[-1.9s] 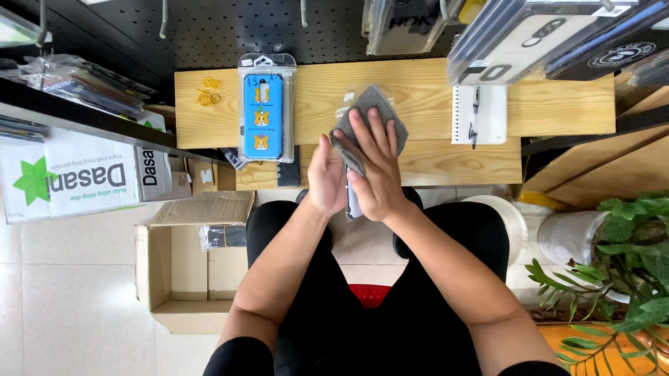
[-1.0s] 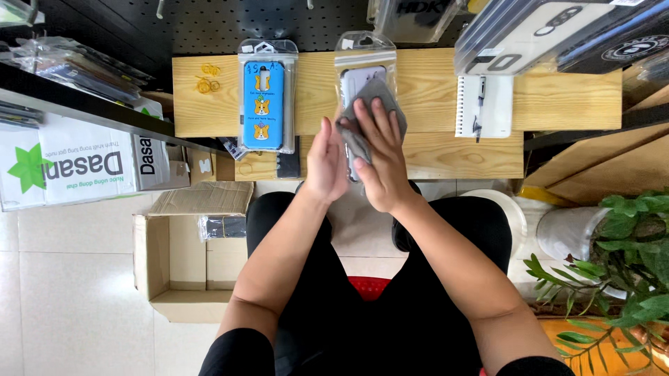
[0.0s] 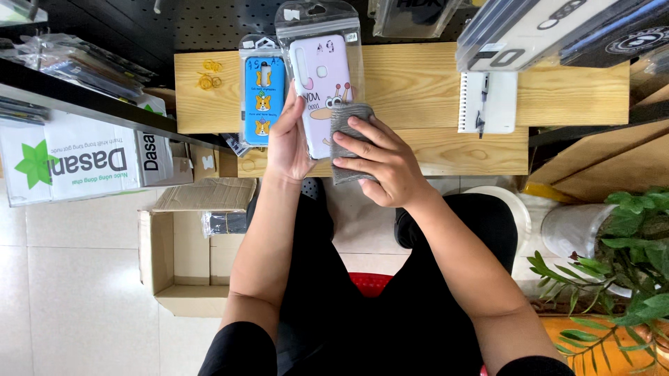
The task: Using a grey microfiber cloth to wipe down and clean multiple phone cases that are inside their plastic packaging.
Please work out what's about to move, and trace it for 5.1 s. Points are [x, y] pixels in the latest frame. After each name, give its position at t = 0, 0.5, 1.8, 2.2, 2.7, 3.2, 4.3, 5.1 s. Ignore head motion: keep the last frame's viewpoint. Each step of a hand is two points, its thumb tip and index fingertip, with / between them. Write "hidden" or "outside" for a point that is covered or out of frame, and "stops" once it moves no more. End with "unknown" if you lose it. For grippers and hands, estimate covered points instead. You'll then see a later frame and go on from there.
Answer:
grey microfiber cloth: [353, 143] [398, 127] [405, 97] [352, 132] [390, 128] [399, 128] [363, 153] [360, 157]
lilac giraffe phone case in clear bag: [323, 84] [306, 80] [385, 142] [302, 76] [261, 78] [264, 76] [292, 87] [292, 87]
left hand: [301, 96]/[305, 64] [300, 102]/[281, 68] [378, 145]/[388, 110] [312, 114]/[298, 79] [276, 94]/[260, 77] [278, 100]/[265, 84] [325, 108]/[310, 84] [324, 106]/[305, 89]
right hand: [357, 177]/[333, 163] [423, 126]/[419, 117] [385, 132]/[393, 85] [342, 166]/[329, 133] [418, 127]/[414, 117] [420, 126]/[405, 91] [366, 163]/[359, 156] [358, 163]/[355, 165]

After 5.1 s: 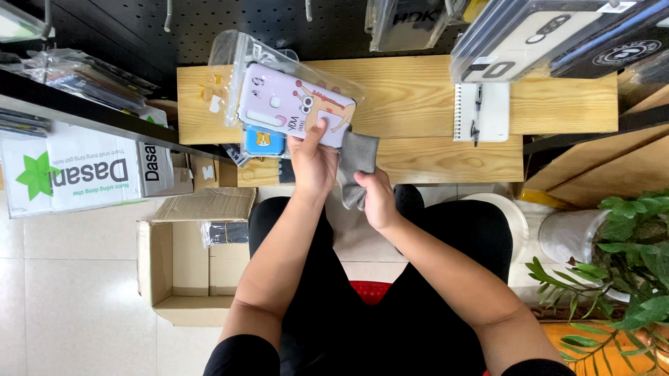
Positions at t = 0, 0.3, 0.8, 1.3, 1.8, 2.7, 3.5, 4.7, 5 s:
grey microfiber cloth: [358, 165] [359, 155] [423, 111] [385, 114] [346, 143] [386, 123] [393, 131] [380, 126] [394, 124]
lilac giraffe phone case in clear bag: [291, 98] [258, 88] [328, 95] [361, 165] [315, 112] [364, 176] [368, 169] [358, 175] [369, 174]
left hand: [322, 117]/[304, 101] [296, 108]/[276, 94] [341, 135]/[323, 88] [360, 174]/[365, 124] [300, 125]/[302, 96] [373, 172]/[382, 141] [382, 165]/[377, 177] [367, 176]/[372, 146] [374, 185]/[389, 124]
right hand: [356, 172]/[352, 173] [379, 153]/[375, 146] [435, 117]/[424, 106] [359, 163]/[352, 133] [329, 188]/[316, 164] [364, 169]/[355, 135] [374, 160]/[366, 139] [361, 168]/[365, 124] [394, 145]/[403, 101]

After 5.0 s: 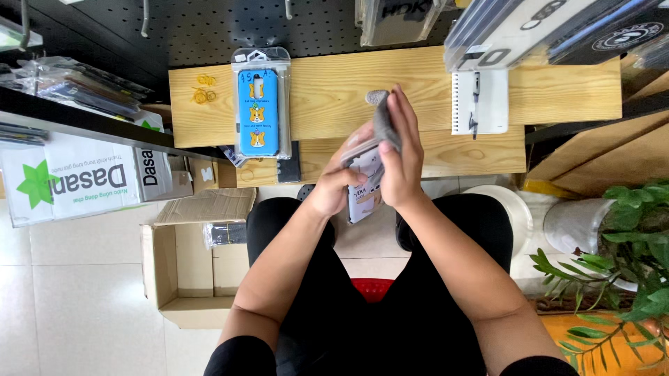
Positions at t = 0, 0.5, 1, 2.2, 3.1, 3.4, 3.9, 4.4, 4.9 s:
grey microfiber cloth: [384, 120] [402, 113] [357, 131] [371, 128] [422, 116] [439, 112] [413, 117] [339, 139] [358, 122]
lilac giraffe phone case in clear bag: [362, 172] [357, 167] [334, 159] [353, 176] [337, 158] [327, 147] [342, 151] [323, 136] [350, 115]
left hand: [367, 183]/[380, 120] [347, 156]/[363, 104] [311, 145]/[321, 88] [324, 136]/[356, 123] [305, 118]/[327, 89] [285, 111]/[304, 85] [302, 112]/[324, 88] [280, 113]/[303, 80] [319, 126]/[342, 101]
right hand: [385, 142]/[392, 96] [401, 143]/[391, 105] [347, 176]/[332, 144] [340, 170]/[330, 135] [462, 103]/[456, 97] [467, 102]/[460, 97] [417, 119]/[419, 95] [322, 183]/[306, 154] [336, 165]/[325, 134]

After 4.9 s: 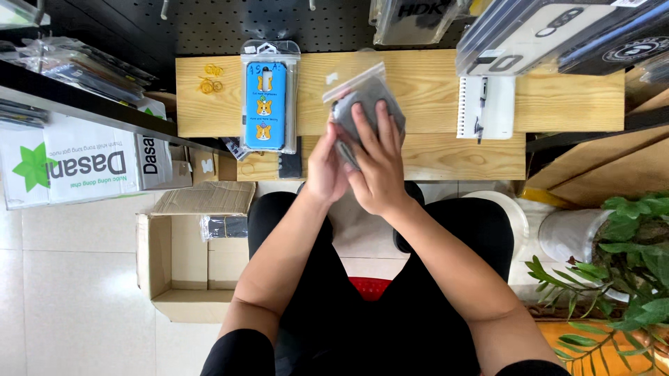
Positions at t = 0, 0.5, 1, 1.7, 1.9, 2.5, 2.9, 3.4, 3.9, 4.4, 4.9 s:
grey microfiber cloth: [369, 120] [360, 144] [352, 144] [370, 124] [399, 101] [405, 130] [340, 153] [399, 137] [346, 158] [392, 144] [386, 129]
lilac giraffe phone case in clear bag: [361, 113] [285, 86] [338, 116] [363, 109] [381, 138] [327, 107] [308, 101] [328, 104] [341, 107] [320, 102] [377, 129]
left hand: [329, 122]/[353, 98] [254, 91]/[248, 69] [336, 121]/[338, 113] [318, 121]/[367, 95] [385, 157]/[382, 110] [302, 137]/[314, 109] [273, 116]/[300, 79] [291, 118]/[306, 70] [293, 108]/[327, 80] [294, 130]/[309, 108] [359, 143]/[370, 106]
right hand: [345, 162]/[335, 130] [365, 158]/[354, 129] [349, 184]/[331, 151] [348, 168]/[338, 131] [379, 142]/[381, 100] [403, 140]/[396, 118] [340, 187]/[325, 160] [402, 151]/[391, 144] [343, 201]/[316, 182] [414, 144]/[407, 133] [367, 167]/[368, 125]

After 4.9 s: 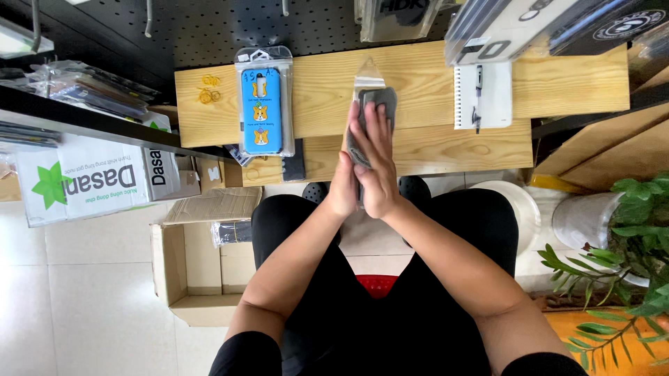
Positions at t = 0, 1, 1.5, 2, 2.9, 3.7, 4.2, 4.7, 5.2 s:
grey microfiber cloth: [373, 125] [363, 122] [409, 122] [378, 120] [408, 118] [376, 121] [366, 119] [363, 118] [339, 143]
lilac giraffe phone case in clear bag: [365, 125] [353, 153] [360, 153] [364, 163] [370, 165] [358, 168] [353, 166] [347, 151] [322, 110]
left hand: [347, 140]/[357, 104] [364, 163]/[354, 106] [358, 150]/[350, 103] [371, 156]/[376, 114] [367, 160]/[358, 104] [346, 158]/[363, 114] [318, 146]/[341, 99] [331, 125]/[342, 115] [302, 119]/[298, 86]
right hand: [357, 164]/[355, 122] [359, 160]/[355, 117] [424, 123]/[412, 131] [376, 145]/[365, 109] [425, 113]/[428, 107] [351, 162]/[348, 123] [348, 158]/[344, 121] [348, 160]/[340, 122] [325, 185]/[312, 155]

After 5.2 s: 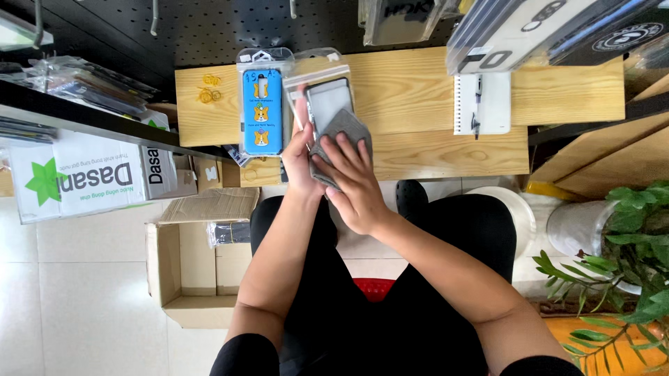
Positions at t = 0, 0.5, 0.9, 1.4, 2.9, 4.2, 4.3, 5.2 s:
grey microfiber cloth: [341, 145] [354, 176] [396, 123] [351, 151] [378, 110] [344, 153] [366, 170] [390, 143]
lilac giraffe phone case in clear bag: [325, 113] [278, 99] [367, 134] [288, 99] [362, 126] [285, 94] [288, 94] hidden
left hand: [305, 121]/[301, 88] [271, 103]/[249, 75] [363, 142]/[352, 105] [270, 107]/[255, 80] [366, 140]/[364, 107] [279, 108]/[253, 78] [283, 104]/[254, 70] [373, 174]/[371, 174]
right hand: [326, 187]/[313, 157] [351, 166]/[334, 170] [398, 132]/[398, 87] [355, 157]/[346, 128] [348, 146]/[369, 94] [346, 181]/[324, 159] [371, 158]/[354, 138] [355, 190]/[335, 153]

